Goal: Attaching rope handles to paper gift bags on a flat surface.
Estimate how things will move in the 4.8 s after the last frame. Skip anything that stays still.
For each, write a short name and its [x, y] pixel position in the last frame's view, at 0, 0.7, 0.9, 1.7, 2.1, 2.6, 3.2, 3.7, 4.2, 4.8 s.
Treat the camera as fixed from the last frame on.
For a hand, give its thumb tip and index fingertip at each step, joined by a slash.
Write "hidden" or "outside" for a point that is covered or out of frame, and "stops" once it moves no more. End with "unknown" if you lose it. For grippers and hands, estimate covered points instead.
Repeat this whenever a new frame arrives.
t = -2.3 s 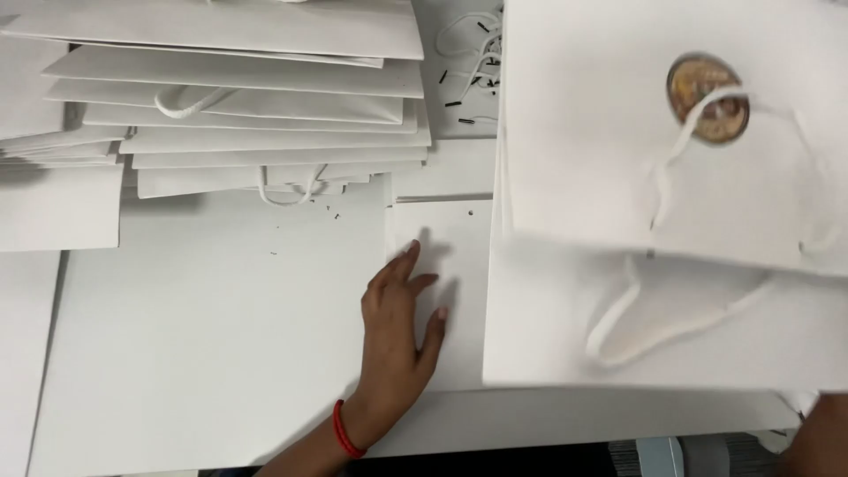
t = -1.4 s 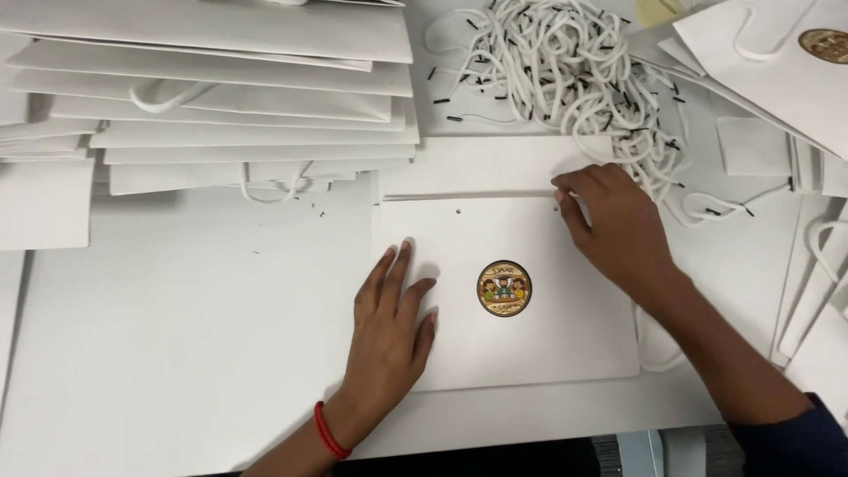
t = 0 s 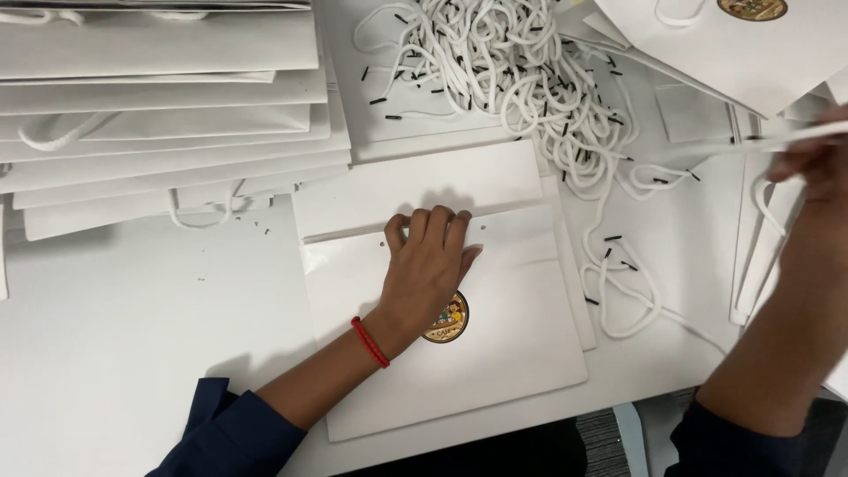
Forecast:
white rope handle with black tips: [782, 138] [551, 264] [520, 276] [506, 285] [507, 293] [510, 287] [508, 289] [511, 293] [507, 256] [583, 266]
left hand: [475, 249]/[463, 216] [472, 245]/[467, 219] [471, 244]/[468, 219] [468, 244]/[465, 221] [464, 242]/[463, 224] [452, 249]/[468, 236] [449, 251]/[466, 233] [462, 242]/[469, 224] [475, 265]/[504, 237] [407, 347]/[436, 318]
right hand: [739, 149]/[726, 147] [544, 244]/[529, 227] [506, 237]/[486, 221] [494, 235]/[498, 235] [486, 240]/[491, 247] [488, 236]/[485, 220] [482, 239]/[480, 216] [483, 238]/[494, 231] [486, 278]/[487, 271] [652, 246]/[652, 235]

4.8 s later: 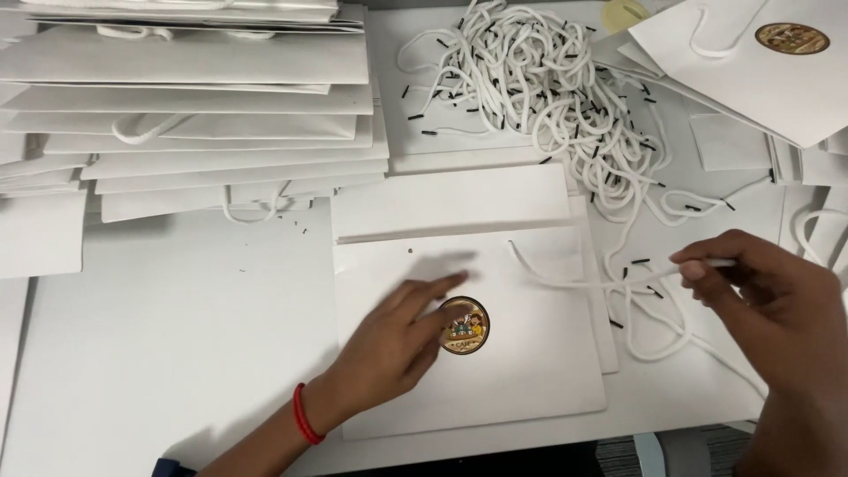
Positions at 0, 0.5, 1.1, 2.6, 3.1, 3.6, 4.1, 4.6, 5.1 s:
white gift bag with round logo: [464, 299] [463, 299] [473, 292] [478, 288] [478, 288] [476, 289] stops
white rope handle with black tips: [616, 282] [491, 296] [451, 286] [490, 310] [484, 310] [467, 304] [483, 303] [456, 323] [445, 323]
left hand: [442, 346]/[472, 320] [406, 280]/[397, 233] [409, 259]/[423, 238] [422, 259]/[431, 258] [427, 263]/[419, 251] [428, 261]/[422, 252] [418, 255]/[425, 244] [416, 256]/[427, 250] [419, 261]/[428, 252]
right hand: [687, 267]/[687, 257] [478, 311]/[474, 298] [421, 255]/[427, 256] [444, 251]/[436, 242] [438, 258]/[441, 250] [447, 246]/[448, 245] [435, 286]/[429, 278] [428, 333]/[425, 331] [465, 263]/[480, 236]

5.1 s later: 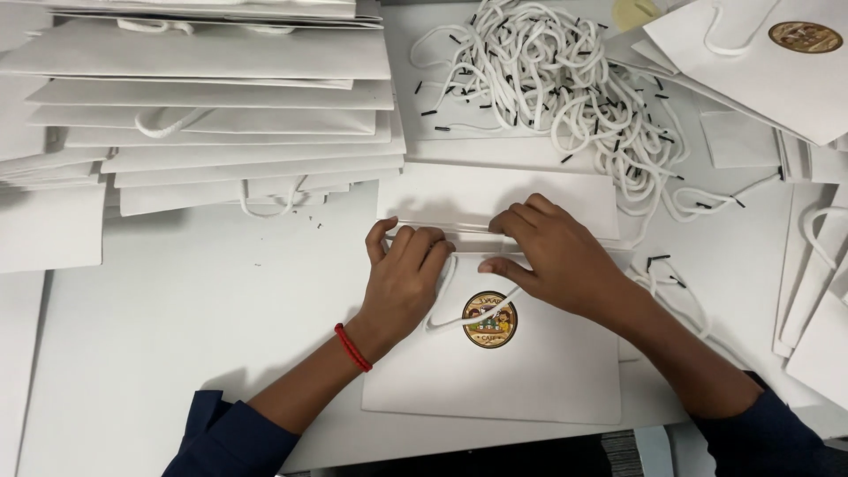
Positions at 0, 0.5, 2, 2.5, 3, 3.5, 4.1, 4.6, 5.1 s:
white gift bag with round logo: [493, 291] [554, 215] [497, 266] [492, 276] [495, 282] [492, 285] [493, 282] stops
white rope handle with black tips: [464, 319] [527, 222] [518, 213] [534, 192] [540, 187] [533, 186] [527, 177] stops
white rope handle with black tips: hidden hidden [695, 346] [695, 346] [660, 305] [669, 296] [624, 271] stops
left hand: [437, 257]/[446, 248] [483, 297]/[485, 258] [464, 312]/[473, 292] [530, 255]/[516, 256] [541, 259]/[521, 240] [535, 258]/[509, 243] [537, 259]/[510, 248] [535, 255]/[516, 242] [519, 250]/[518, 248]
right hand: [484, 259]/[499, 233] [612, 232]/[629, 177] [565, 290]/[554, 273] [655, 247]/[655, 235] [670, 261]/[671, 251] [692, 260]/[678, 245] [570, 242]/[568, 242] [552, 252]/[562, 254] [545, 257]/[554, 240]

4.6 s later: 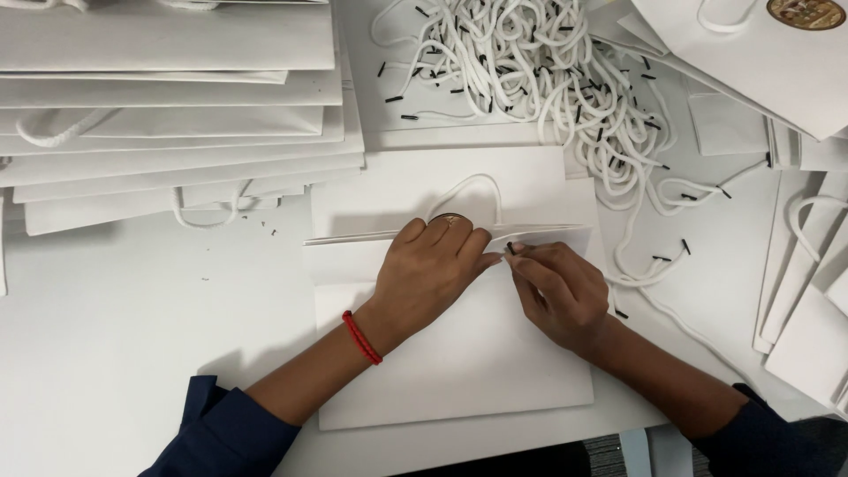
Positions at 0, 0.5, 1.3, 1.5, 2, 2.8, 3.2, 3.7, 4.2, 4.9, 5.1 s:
white gift bag with round logo: [450, 284] [451, 283] [454, 276] [449, 280] [451, 280] [449, 277] [448, 278] [451, 275] [451, 279] [440, 267] [439, 267]
white rope handle with black tips: [583, 278] [585, 278] [586, 275] [586, 280] [596, 283] [591, 280] [590, 281] [603, 280] [600, 283] [563, 326] [578, 377]
left hand: [495, 258]/[473, 245] [478, 253]/[477, 250] [489, 254]/[483, 244] [490, 251]/[481, 246] [491, 253]/[477, 246] [479, 255]/[484, 258] [478, 252]/[479, 258] [486, 256]/[483, 258] [485, 254]/[478, 255] [463, 293]/[470, 281] [526, 400]/[552, 350]
right hand: [513, 254]/[523, 257] [506, 258]/[514, 242] [507, 251]/[524, 249] [507, 254]/[529, 249] [533, 248]/[540, 253] [508, 252]/[517, 247] [511, 257]/[508, 247] [523, 261]/[526, 250] [509, 264]/[531, 266] [555, 342]/[559, 315] [576, 386]/[586, 356]

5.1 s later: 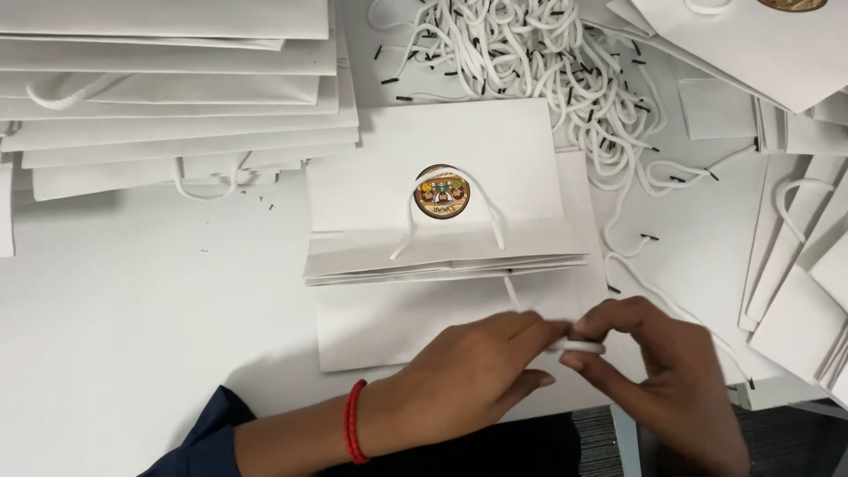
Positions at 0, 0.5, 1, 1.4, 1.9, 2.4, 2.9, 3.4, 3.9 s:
white gift bag with round logo: [444, 241] [444, 241] [444, 241] [444, 241] [445, 241] [451, 236] [470, 243] stops
white rope handle with black tips: [576, 346] [498, 351] [518, 364] [579, 333] [539, 334] [499, 330] [482, 299] [470, 284] [465, 306]
left hand: [526, 363]/[551, 314] [487, 372]/[499, 333] [507, 391]/[517, 387] [427, 345]/[450, 321] [362, 293]/[374, 284] [376, 271]/[380, 264] [398, 221]/[404, 214] [395, 239]/[414, 223] [425, 247]/[418, 229]
right hand: [574, 355]/[585, 327] [628, 309]/[632, 297] [552, 311]/[531, 297] [667, 283]/[658, 255] [583, 301]/[570, 295] [478, 330]/[458, 318] [427, 234]/[425, 232] [417, 241]/[421, 246] [441, 238]/[440, 231]

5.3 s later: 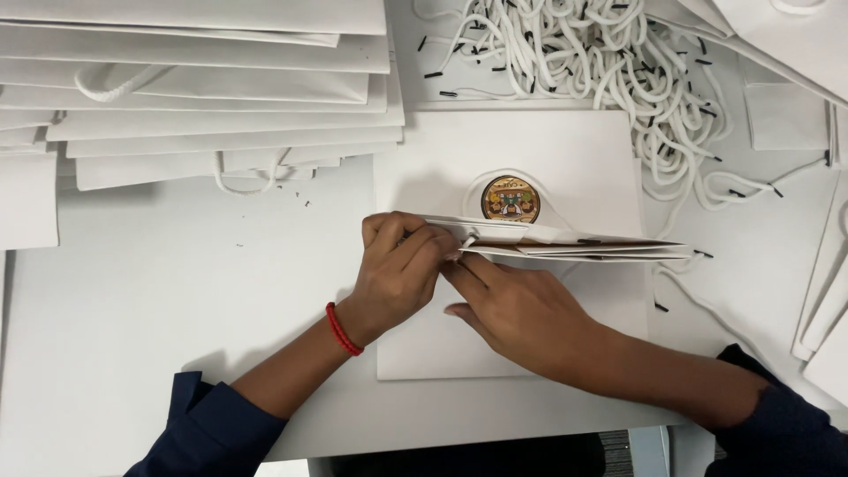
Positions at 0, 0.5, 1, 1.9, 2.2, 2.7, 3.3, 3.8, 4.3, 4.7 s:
white gift bag with round logo: [511, 245] [521, 243] [518, 233] [505, 28] hidden hidden hidden hidden hidden hidden
white gift bag with round logo: hidden hidden hidden [530, 219] [530, 219] [530, 219] [495, 255] [492, 265] stops
white rope handle with black tips: [507, 172] [507, 172] [504, 176] outside hidden hidden hidden hidden hidden hidden
white rope handle with black tips: [497, 298] [457, 336] [460, 356] [452, 110] hidden hidden hidden hidden hidden hidden
white rope handle with black tips: hidden hidden hidden hidden hidden hidden [634, 102] [629, 104] [667, 121] [594, 193]
stack of white gift bags with handles: [208, 86] [208, 86] [208, 86] [208, 86] [208, 86] [164, 32] [219, 56] stops
left hand: [450, 245]/[452, 245] [461, 263]/[459, 241] [414, 266]/[396, 215] [413, 256]/[408, 224] [419, 259]/[409, 224] [448, 261]/[443, 222] [474, 259]/[481, 221] [525, 249]/[516, 191] [526, 232]/[530, 183] [523, 234]/[521, 191]
right hand: [459, 310]/[446, 271] [499, 337]/[476, 308] [629, 265]/[647, 258] [681, 63]/outside outside outside [509, 196]/[510, 185] [612, 135]/[605, 110] [671, 118]/[676, 124] [608, 180]/[595, 166]

